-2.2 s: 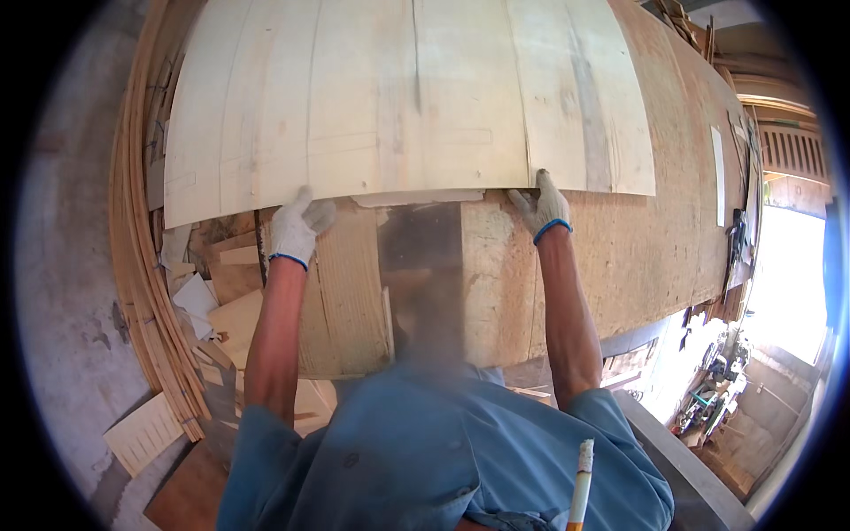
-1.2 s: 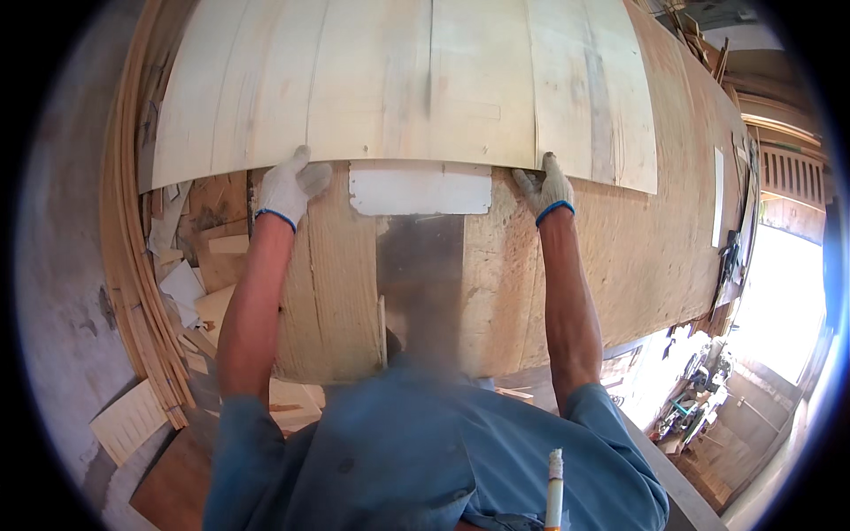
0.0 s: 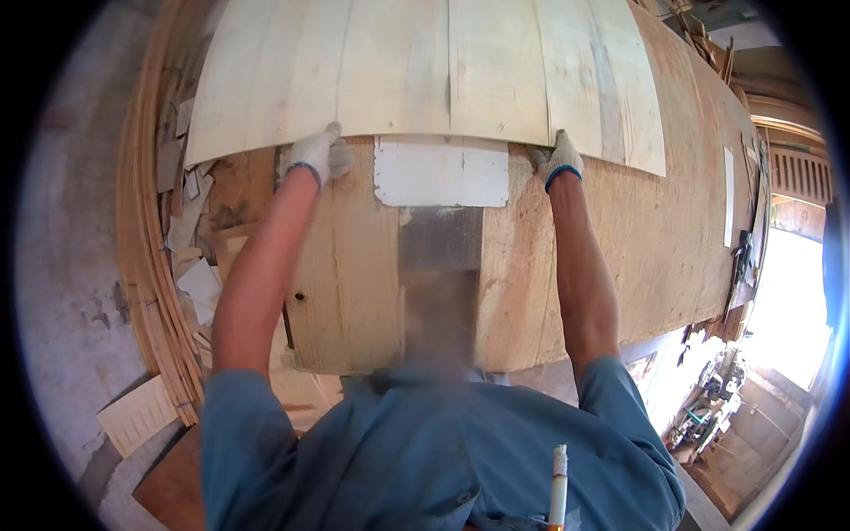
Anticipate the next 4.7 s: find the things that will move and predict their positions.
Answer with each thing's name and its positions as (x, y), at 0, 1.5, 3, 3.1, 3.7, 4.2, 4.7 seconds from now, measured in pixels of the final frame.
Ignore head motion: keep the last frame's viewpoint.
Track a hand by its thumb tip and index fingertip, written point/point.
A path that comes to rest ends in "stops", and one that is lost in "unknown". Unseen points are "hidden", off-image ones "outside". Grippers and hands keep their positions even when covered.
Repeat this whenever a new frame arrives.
large pale plywood sheet: (412, 61) (394, 61) (400, 68) (397, 66) (392, 61) (377, 67) (374, 62)
left hand: (340, 123)/(341, 142) (225, 138)/(232, 133) (228, 130)/(230, 123) (226, 131)/(227, 124) (224, 134)/(235, 122) (220, 149)/(232, 136) (222, 125)/(231, 118)
right hand: (563, 134)/(552, 135) (540, 124)/(557, 111) (544, 114)/(553, 107) (544, 113)/(551, 107) (556, 121)/(561, 116) (551, 131)/(561, 126) (546, 113)/(554, 110)

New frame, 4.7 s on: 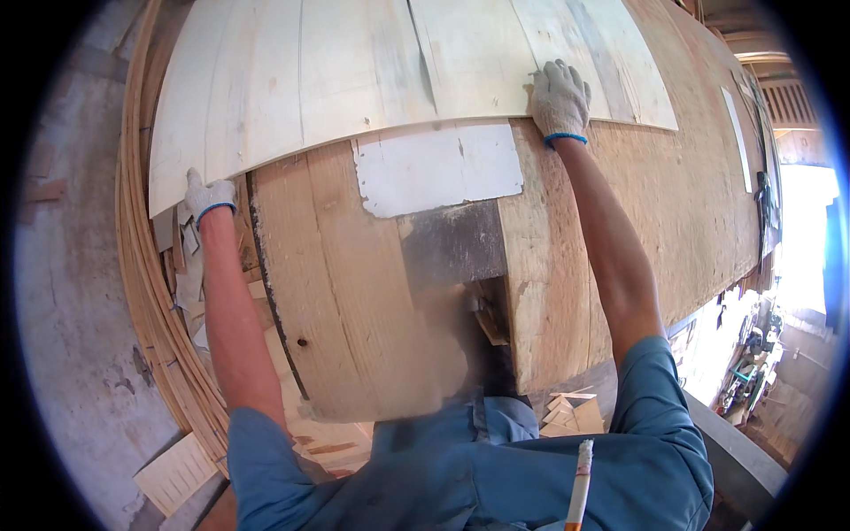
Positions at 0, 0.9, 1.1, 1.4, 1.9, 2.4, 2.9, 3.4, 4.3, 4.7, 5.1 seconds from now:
large pale plywood sheet: (339, 66) (286, 63) (280, 89) (273, 166) (339, 249) (368, 257) (362, 253) (362, 253) (362, 253) (339, 273) (328, 284)
pale plywood panel with grey streak: hidden (535, 11) (541, 7) (547, 2) (560, 12) (552, 8) (531, 3) (549, 2) (700, 152) stops
left hand: (192, 167)/(201, 159) (195, 174)/(203, 167) (192, 230)/(199, 218) (234, 351)/(238, 335) (358, 432)/(376, 414) (523, 364)/(527, 362) (539, 101)/(535, 102) (527, 80)/(520, 90) (720, 302)/(718, 300) (374, 395)/(349, 386) (282, 408)/(287, 396)
right hand: (539, 78)/(547, 74) (527, 58)/(537, 47) (543, 71)/(545, 58) (563, 91)/(563, 87) (586, 113)/(588, 103) (660, 98)/(665, 104) (647, 78)/(638, 92) (645, 82)/(640, 93) (742, 261)/(740, 262) (630, 291)/(620, 298) (543, 283)/(549, 276)

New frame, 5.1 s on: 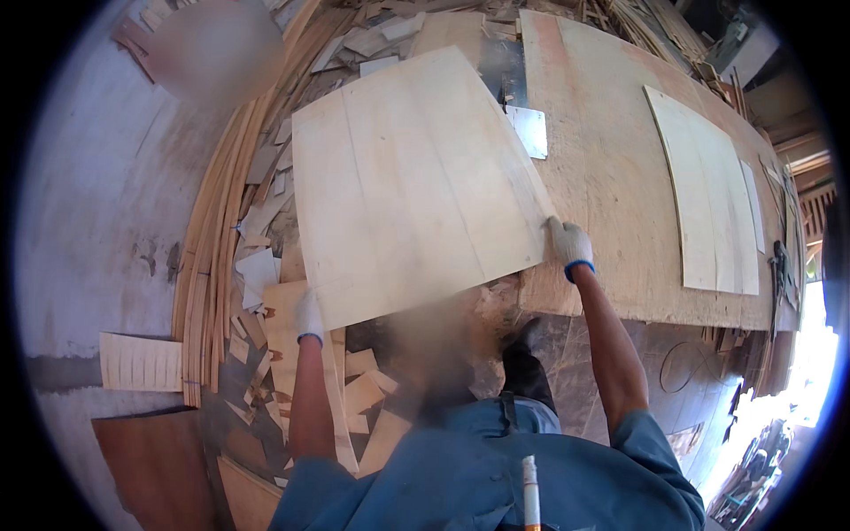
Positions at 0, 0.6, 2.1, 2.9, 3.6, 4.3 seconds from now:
large pale plywood sheet: (409, 186) (438, 285) (462, 265) (458, 249) (463, 244) (463, 231)
left hand: (307, 289)/(314, 291) (296, 367)/(305, 369) (303, 339)/(308, 339) (300, 319)/(308, 330) (302, 324)/(308, 326) (309, 304)/(310, 300)
right hand: (553, 220)/(560, 231) (552, 402)/(549, 408) (560, 392)/(558, 393) (553, 382)/(549, 387) (559, 376)/(556, 386) (564, 354)/(560, 357)

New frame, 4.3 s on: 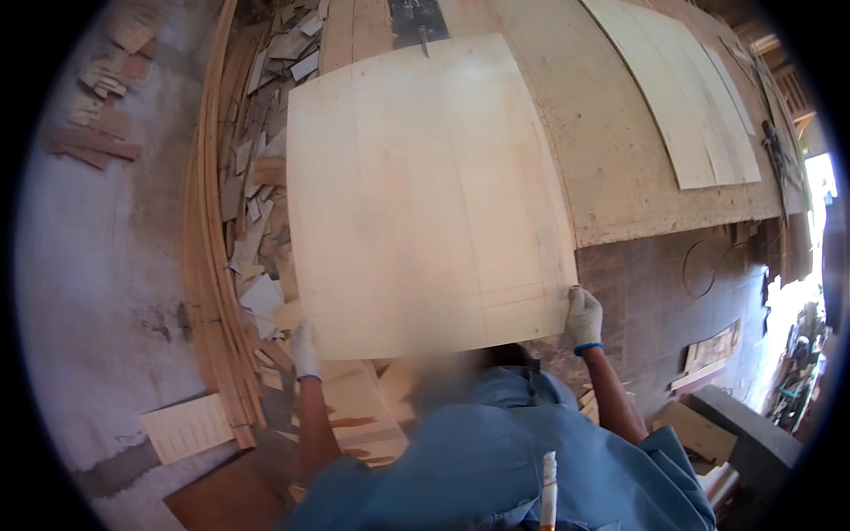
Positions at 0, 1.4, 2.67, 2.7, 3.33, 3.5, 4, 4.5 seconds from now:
large pale plywood sheet: (425, 199) (416, 152) (411, 124) (411, 124) (415, 153) (415, 160) (406, 130) (411, 117)
left hand: (304, 322)/(306, 317) (343, 294)/(352, 288) (339, 266)/(347, 265) (339, 265)/(347, 265) (346, 293)/(353, 289) (347, 303)/(355, 298) (336, 257)/(344, 253) (341, 248)/(348, 247)
right hand: (572, 293)/(569, 297) (568, 234)/(563, 247) (553, 207)/(553, 223) (553, 206)/(554, 222) (562, 250)/(563, 249) (563, 263)/(562, 262) (553, 203)/(556, 212) (558, 199)/(555, 196)

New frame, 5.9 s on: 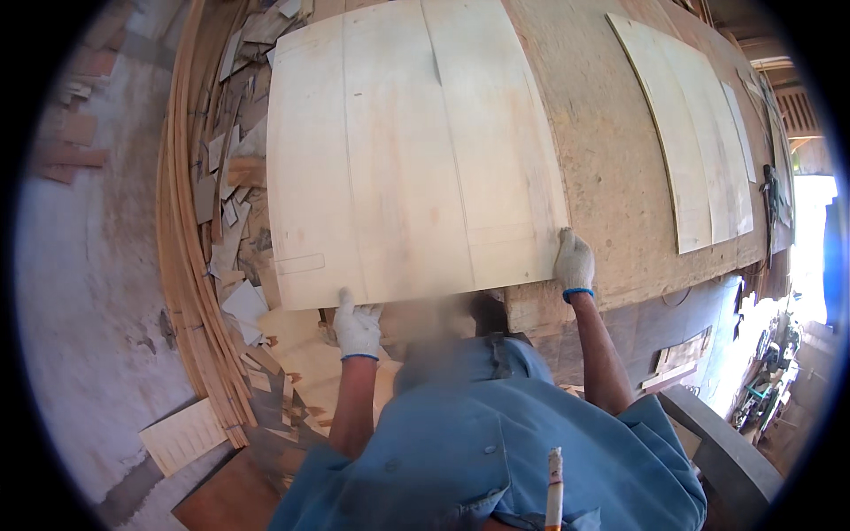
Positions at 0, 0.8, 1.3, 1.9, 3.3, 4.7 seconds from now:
large pale plywood sheet: (409, 146) (408, 122) (409, 103) (402, 91) (396, 66) (354, 72)
left hand: (343, 289)/(349, 283) (346, 257)/(350, 249) (346, 231)/(346, 225) (343, 210)/(345, 207) (334, 129)/(337, 130) (307, 193)/(310, 188)
right hand: (564, 238)/(562, 239) (560, 205)/(559, 201) (557, 183)/(555, 174) (554, 159)/(553, 155) (537, 89)/(539, 91) (611, 151)/(593, 164)

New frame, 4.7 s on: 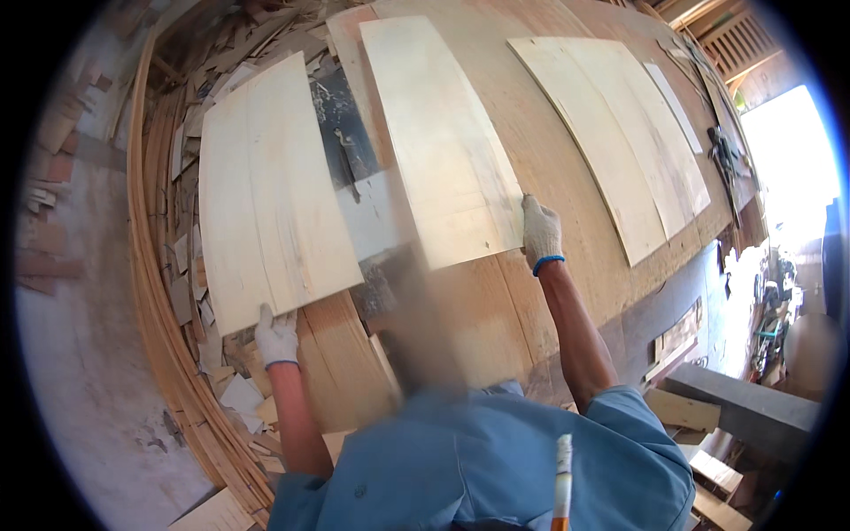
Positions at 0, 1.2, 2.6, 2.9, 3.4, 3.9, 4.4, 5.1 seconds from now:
large pale plywood sheet: (270, 192) (296, 266) (299, 249) (305, 264) (301, 308) (293, 311) stops
narrow pale plywood strip: (441, 139) (536, 103) (467, 168) (451, 189) (442, 187) (426, 191) (404, 185) (400, 182)
left hand: (262, 306)/(265, 299) (414, 375)/(420, 384) (260, 377)/(266, 382) (268, 391)/(280, 398) (360, 403)/(362, 394) (482, 339)/(477, 332) (471, 323)/(471, 320) (439, 294)/(451, 297)
right hand: (529, 198)/(515, 215) (624, 97)/(636, 137) (533, 227)/(530, 244) (517, 236)/(514, 255) (509, 242)/(507, 257) (509, 263)/(507, 267) (487, 249)/(492, 256) (482, 244)/(482, 237)

